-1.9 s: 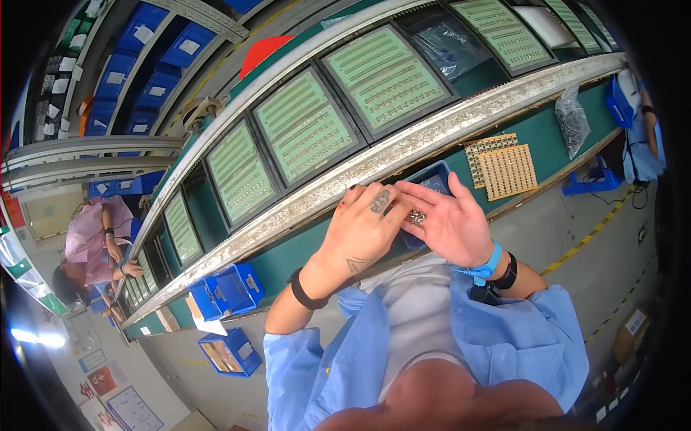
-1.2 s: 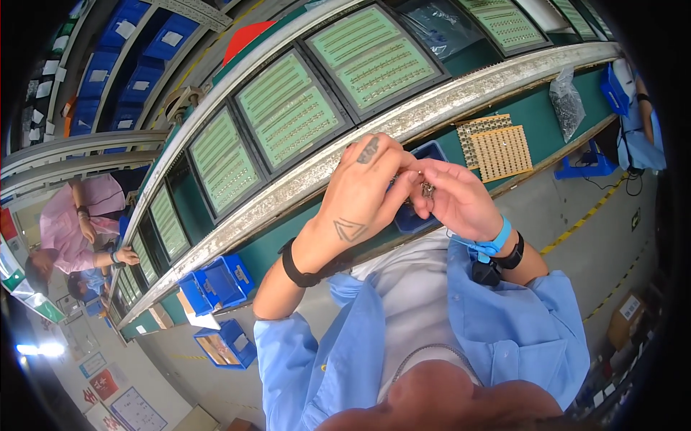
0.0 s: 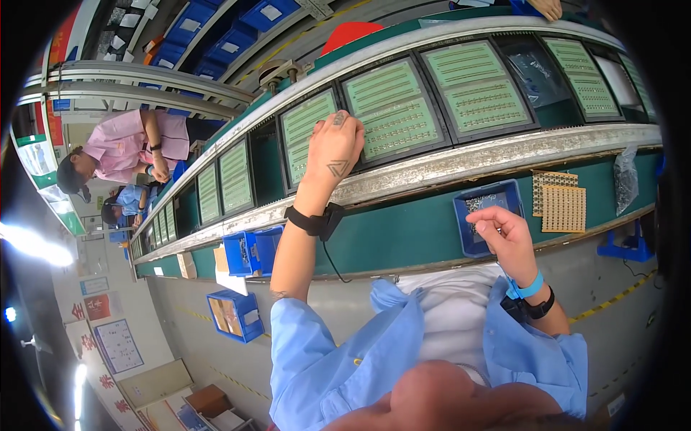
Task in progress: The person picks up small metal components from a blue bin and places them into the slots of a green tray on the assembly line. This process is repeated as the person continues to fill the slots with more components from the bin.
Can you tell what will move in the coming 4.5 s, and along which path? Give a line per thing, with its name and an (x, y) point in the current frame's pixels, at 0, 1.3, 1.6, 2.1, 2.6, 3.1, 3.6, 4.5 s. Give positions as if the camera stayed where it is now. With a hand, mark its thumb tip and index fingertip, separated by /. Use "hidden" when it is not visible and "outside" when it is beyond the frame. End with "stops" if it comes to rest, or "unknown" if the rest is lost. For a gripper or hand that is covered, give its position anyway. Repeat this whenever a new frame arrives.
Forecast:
left hand: (359, 134)/(357, 132) (428, 191)/(431, 187) (474, 233)/(486, 223) (471, 224)/(478, 215) (473, 216)/(478, 209) (471, 219)/(475, 214) (461, 214)/(463, 208) (468, 219)/(468, 202)
right hand: (477, 223)/(469, 220) (515, 192)/(476, 191) (517, 193)/(474, 192) (509, 196)/(474, 191) (482, 213)/(468, 208) (483, 214)/(475, 220) (491, 207)/(485, 216) (473, 218)/(475, 217)

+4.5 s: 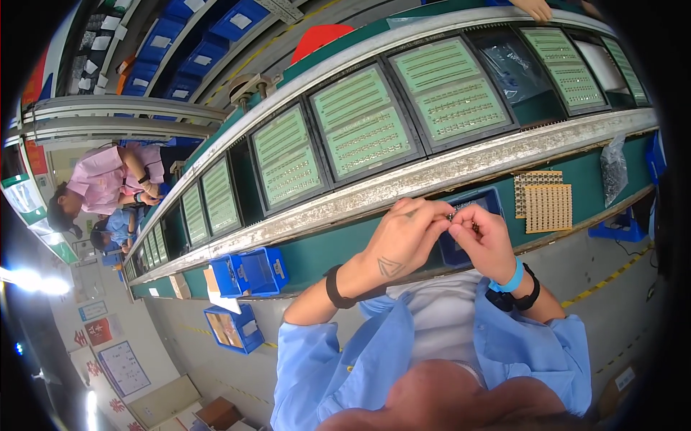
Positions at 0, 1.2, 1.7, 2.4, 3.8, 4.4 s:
left hand: (446, 231)/(445, 215) (363, 125)/(361, 122) (365, 122)/(363, 119) (447, 220)/(454, 212) (441, 220)/(442, 215) (451, 227)/(453, 215)
right hand: (452, 229)/(454, 228) (465, 219)/(460, 229) (471, 216)/(458, 223) (510, 191)/(453, 185) (465, 215)/(455, 220) (462, 221)/(450, 223)

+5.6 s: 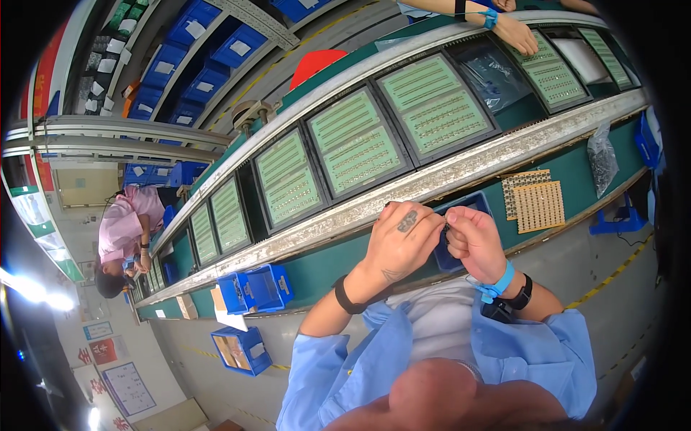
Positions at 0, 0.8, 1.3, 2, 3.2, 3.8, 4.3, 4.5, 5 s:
handful of small metal components: hidden (445, 222) (444, 223) (459, 235) hidden hidden hidden hidden hidden
left hand: (437, 225)/(439, 220) (359, 145)/(359, 142) (359, 145)/(357, 142) (356, 143)/(354, 143) (416, 241)/(423, 233) (426, 237)/(428, 232) (349, 149)/(346, 148) (353, 145)/(351, 145) (355, 143)/(352, 141)
right hand: (448, 213)/(447, 221) (457, 222)/(437, 213) (458, 221)/(438, 213) (469, 213)/(441, 209) (436, 237)/(425, 237) (442, 235)/(438, 238) stops

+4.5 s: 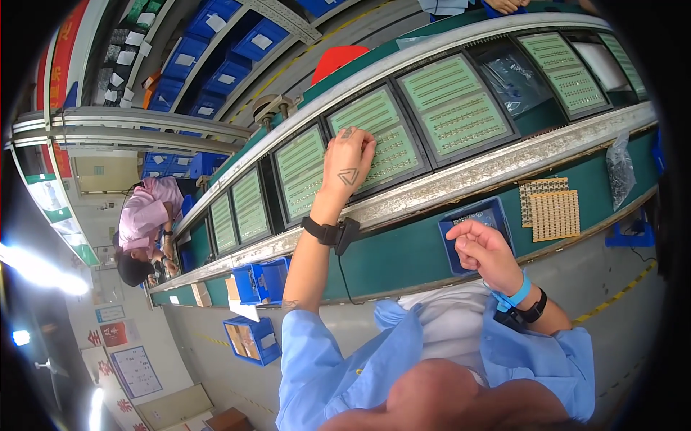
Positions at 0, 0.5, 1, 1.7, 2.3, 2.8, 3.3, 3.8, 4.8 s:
handful of small metal components: hidden hidden hidden (467, 233) (469, 229) (471, 225) (476, 239) (474, 238) (462, 246)
left hand: (372, 143)/(369, 143) (374, 141)/(371, 139) (372, 142)/(371, 139) (446, 236)/(455, 226) (446, 233)/(451, 227) (390, 182)/(393, 176) (372, 144)/(371, 141) (373, 144)/(371, 142) (447, 240)/(452, 233)
right hand: (458, 241)/(449, 237) (458, 240)/(449, 238) (461, 237)/(448, 234) (512, 197)/(453, 199) (462, 228)/(452, 231) (470, 223)/(462, 217) (489, 218)/(468, 217) (490, 215)/(463, 215) (476, 224)/(446, 219)

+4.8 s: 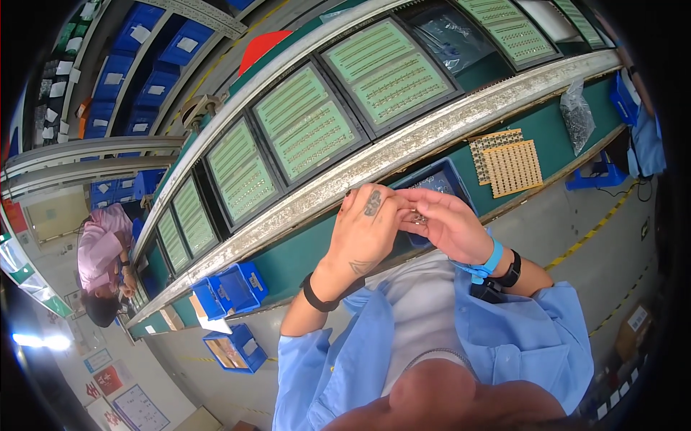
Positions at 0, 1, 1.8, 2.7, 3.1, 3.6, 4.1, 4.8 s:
left hand: (400, 214)/(404, 205) (396, 212)/(404, 206) (307, 146)/(304, 143) (300, 126)/(298, 124) (386, 193)/(388, 184) (400, 206)/(406, 193) (406, 213)/(415, 202) (390, 203)/(392, 196)
right hand: (429, 192)/(396, 191) (418, 201)/(407, 205) (413, 203)/(404, 207) (417, 203)/(414, 202) (430, 188)/(423, 194) (446, 168)/(398, 181) (441, 178)/(395, 186) (421, 192)/(407, 200)

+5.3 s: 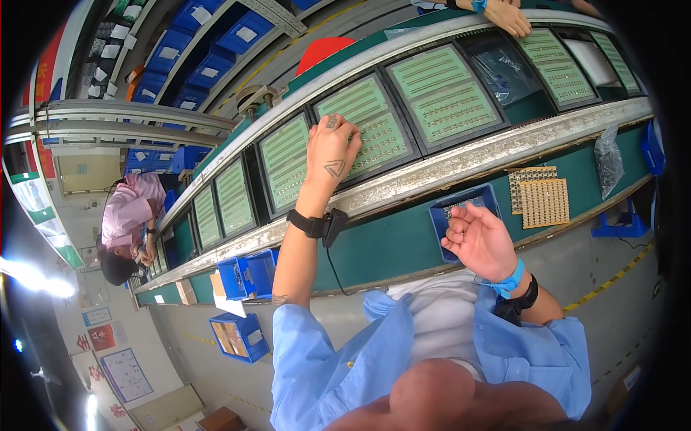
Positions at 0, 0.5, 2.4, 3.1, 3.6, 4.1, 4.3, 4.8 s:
left hand: (356, 137)/(355, 133) (358, 135)/(356, 132) (451, 213)/(451, 203) (381, 165)/(381, 158) (354, 133)/(352, 132) (354, 133)/(354, 132) (353, 135)/(353, 133) (345, 148)/(355, 136)
right hand: (471, 201)/(455, 211) (474, 199)/(458, 210) (460, 211)/(452, 216) (453, 216)/(447, 226) (455, 221)/(449, 230) (455, 220)/(449, 227) (459, 218)/(450, 223) (483, 189)/(442, 202)

